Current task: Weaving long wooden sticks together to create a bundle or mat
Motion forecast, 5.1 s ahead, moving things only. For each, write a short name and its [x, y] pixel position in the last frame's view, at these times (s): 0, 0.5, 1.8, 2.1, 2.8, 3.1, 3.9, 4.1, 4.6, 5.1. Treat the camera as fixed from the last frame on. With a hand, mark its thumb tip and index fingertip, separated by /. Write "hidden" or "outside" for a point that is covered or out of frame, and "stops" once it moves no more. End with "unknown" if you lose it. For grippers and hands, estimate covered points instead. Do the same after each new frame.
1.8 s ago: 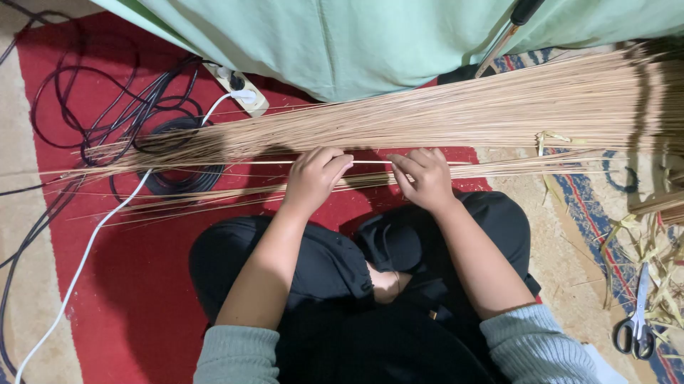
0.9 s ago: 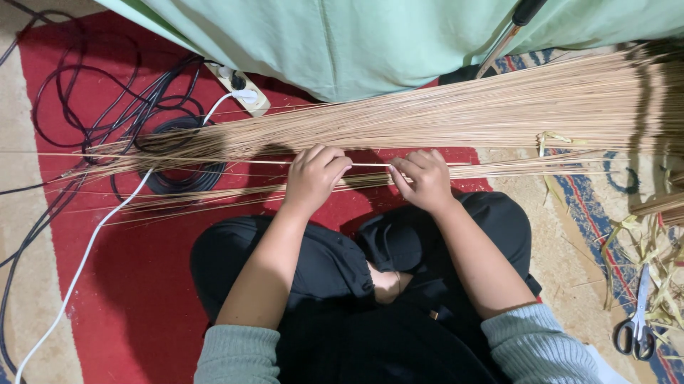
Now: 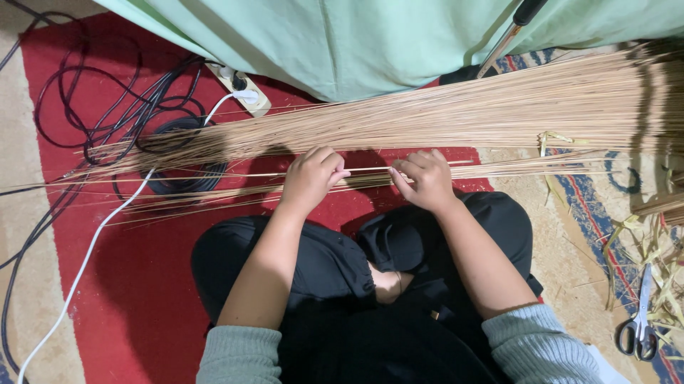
long thin wooden stick: [254, 175] [254, 179] [252, 180] [253, 183] [255, 179] [255, 169] [358, 160] [366, 157] [371, 162] [368, 152]
left hand: [346, 175]/[336, 171] [349, 177]/[349, 171] [349, 177]/[347, 172] [350, 178]/[350, 173] [354, 170]/[351, 171] [338, 162]/[336, 162] [345, 165]/[343, 164] [340, 163]/[336, 161] [343, 167]/[340, 166] [287, 159]/[285, 158]
right hand: [391, 170]/[394, 168] [390, 174]/[393, 170] [392, 172]/[395, 168] [393, 171]/[396, 168] [392, 168]/[389, 164] [415, 157]/[419, 156] [411, 161]/[406, 154] [414, 163]/[409, 153] [401, 168]/[394, 159] [415, 154]/[410, 152]

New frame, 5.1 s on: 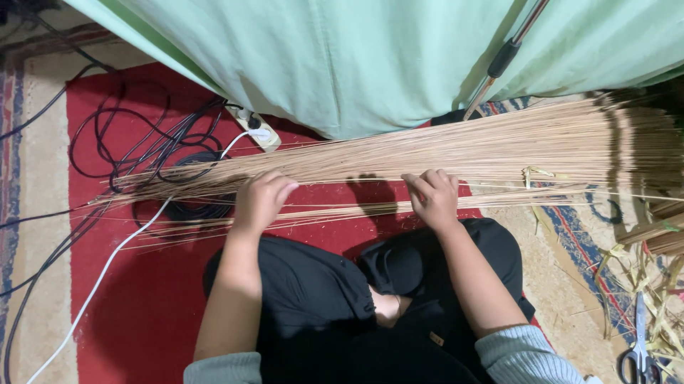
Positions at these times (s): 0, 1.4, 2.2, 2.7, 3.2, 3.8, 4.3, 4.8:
long thin wooden stick: [369, 180] [349, 202] hidden hidden hidden hidden hidden hidden
long thin wooden stick: hidden hidden hidden hidden [352, 164] [358, 157] [340, 177] [341, 179]
left hand: [296, 185]/[294, 185] [322, 207]/[324, 210] [325, 191]/[325, 188] [333, 181]/[331, 177] [329, 171]/[328, 167] [310, 161]/[301, 166] [290, 184]/[287, 183] [303, 187]/[301, 186]
right hand: [411, 183]/[406, 181] [404, 197]/[401, 195] [414, 192]/[414, 185] [399, 171]/[396, 165] [395, 166]/[394, 161] [412, 154]/[412, 151] [417, 168]/[417, 168] [415, 176]/[416, 175]

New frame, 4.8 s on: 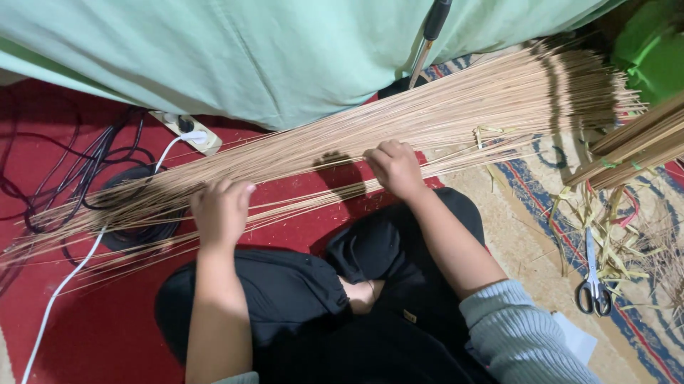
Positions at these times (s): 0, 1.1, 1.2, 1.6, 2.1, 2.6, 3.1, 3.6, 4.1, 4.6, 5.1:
long thin wooden stick: [291, 175] [215, 201] [223, 207] [217, 199] [216, 204] [218, 206] [222, 213] [221, 214] [223, 213] [302, 168] [307, 169]
left hand: [252, 191]/[249, 189] [288, 188]/[289, 184] [302, 191]/[302, 188] [292, 184]/[290, 181] [296, 182]/[295, 180] [299, 184]/[298, 184] [300, 186]/[300, 185] [317, 193]/[314, 189] [308, 192]/[307, 190] [271, 182]/[271, 179] [269, 181]/[269, 179]
right hand: [367, 158]/[368, 157] [359, 170]/[357, 168] [350, 178]/[347, 177] [361, 169]/[361, 163] [368, 168]/[359, 162] [360, 176]/[345, 170] [367, 167]/[356, 164] [343, 185]/[336, 184] [346, 182]/[337, 179] [388, 152]/[383, 150] [379, 156]/[374, 152]

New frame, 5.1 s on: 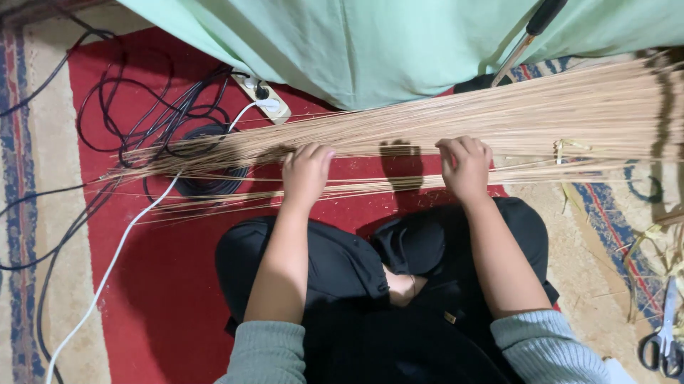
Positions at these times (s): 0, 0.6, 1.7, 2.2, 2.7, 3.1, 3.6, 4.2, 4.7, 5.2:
long thin wooden stick: [369, 151] [371, 157] [359, 166] hidden hidden hidden hidden hidden hidden hidden
long thin wooden stick: hidden hidden hidden hidden hidden hidden hidden [369, 122] [321, 164] [298, 190]
left hand: [331, 155]/[332, 154] [334, 153]/[329, 133] [307, 171]/[306, 172] [314, 172]/[314, 167] [343, 165]/[343, 163] [345, 168]/[342, 161] [353, 164]/[346, 153] [347, 127]/[342, 129] [368, 165]/[366, 162] [355, 186]/[357, 182]
right hand: [444, 152]/[440, 146] [427, 166]/[419, 157] [445, 163]/[442, 162] [438, 164]/[436, 153] [420, 164]/[417, 154] [414, 164]/[413, 154] [413, 158]/[411, 153] [424, 130]/[421, 124] [393, 165]/[385, 157] [392, 176]/[390, 173]

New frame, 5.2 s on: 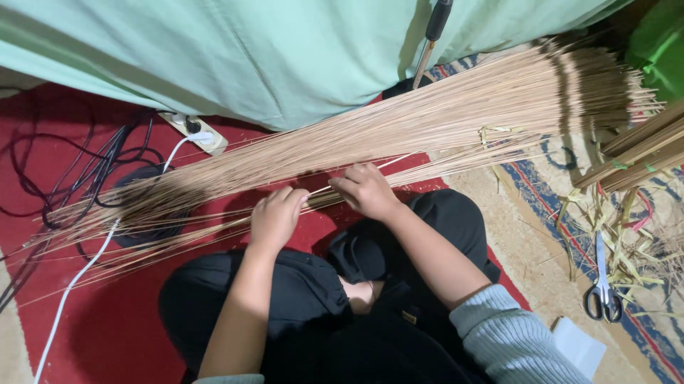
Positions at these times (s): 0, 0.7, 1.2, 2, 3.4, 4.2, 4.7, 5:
long thin wooden stick: [246, 217] [217, 206] [212, 205] [226, 218] [225, 213] [227, 204] [216, 197] [217, 199]
left hand: [304, 202]/[306, 197] [278, 190]/[277, 188] [285, 189]/[283, 185] [312, 197]/[317, 193] [309, 191]/[311, 190] [314, 192]/[305, 191] [288, 186]/[281, 185] [293, 185]/[288, 184]
right hand: [337, 186]/[335, 184] [386, 160]/[389, 161] [371, 164]/[371, 164] [339, 189]/[331, 188] [345, 180]/[347, 176] [336, 188]/[337, 186] [353, 172]/[355, 169] [353, 171]/[348, 168]

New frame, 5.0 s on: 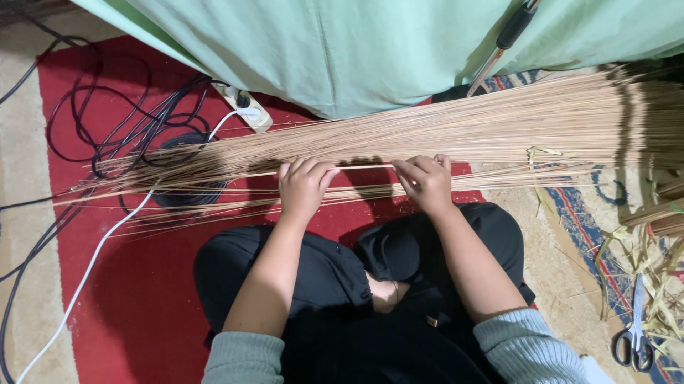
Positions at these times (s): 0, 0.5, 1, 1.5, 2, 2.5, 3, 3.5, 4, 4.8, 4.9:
left hand: [336, 172]/[331, 170] [328, 166]/[326, 164] [348, 177]/[349, 172] [348, 176]/[351, 173] [345, 179]/[343, 175] stops
right hand: [398, 168]/[394, 164] [414, 162]/[411, 155] [386, 175]/[382, 173] [384, 176]/[380, 174] [383, 177]/[379, 175] [383, 178]/[377, 176] [381, 181]/[375, 177] [383, 178]/[377, 175] [383, 178]/[378, 175] [377, 184]/[372, 180] [377, 184]/[372, 181]

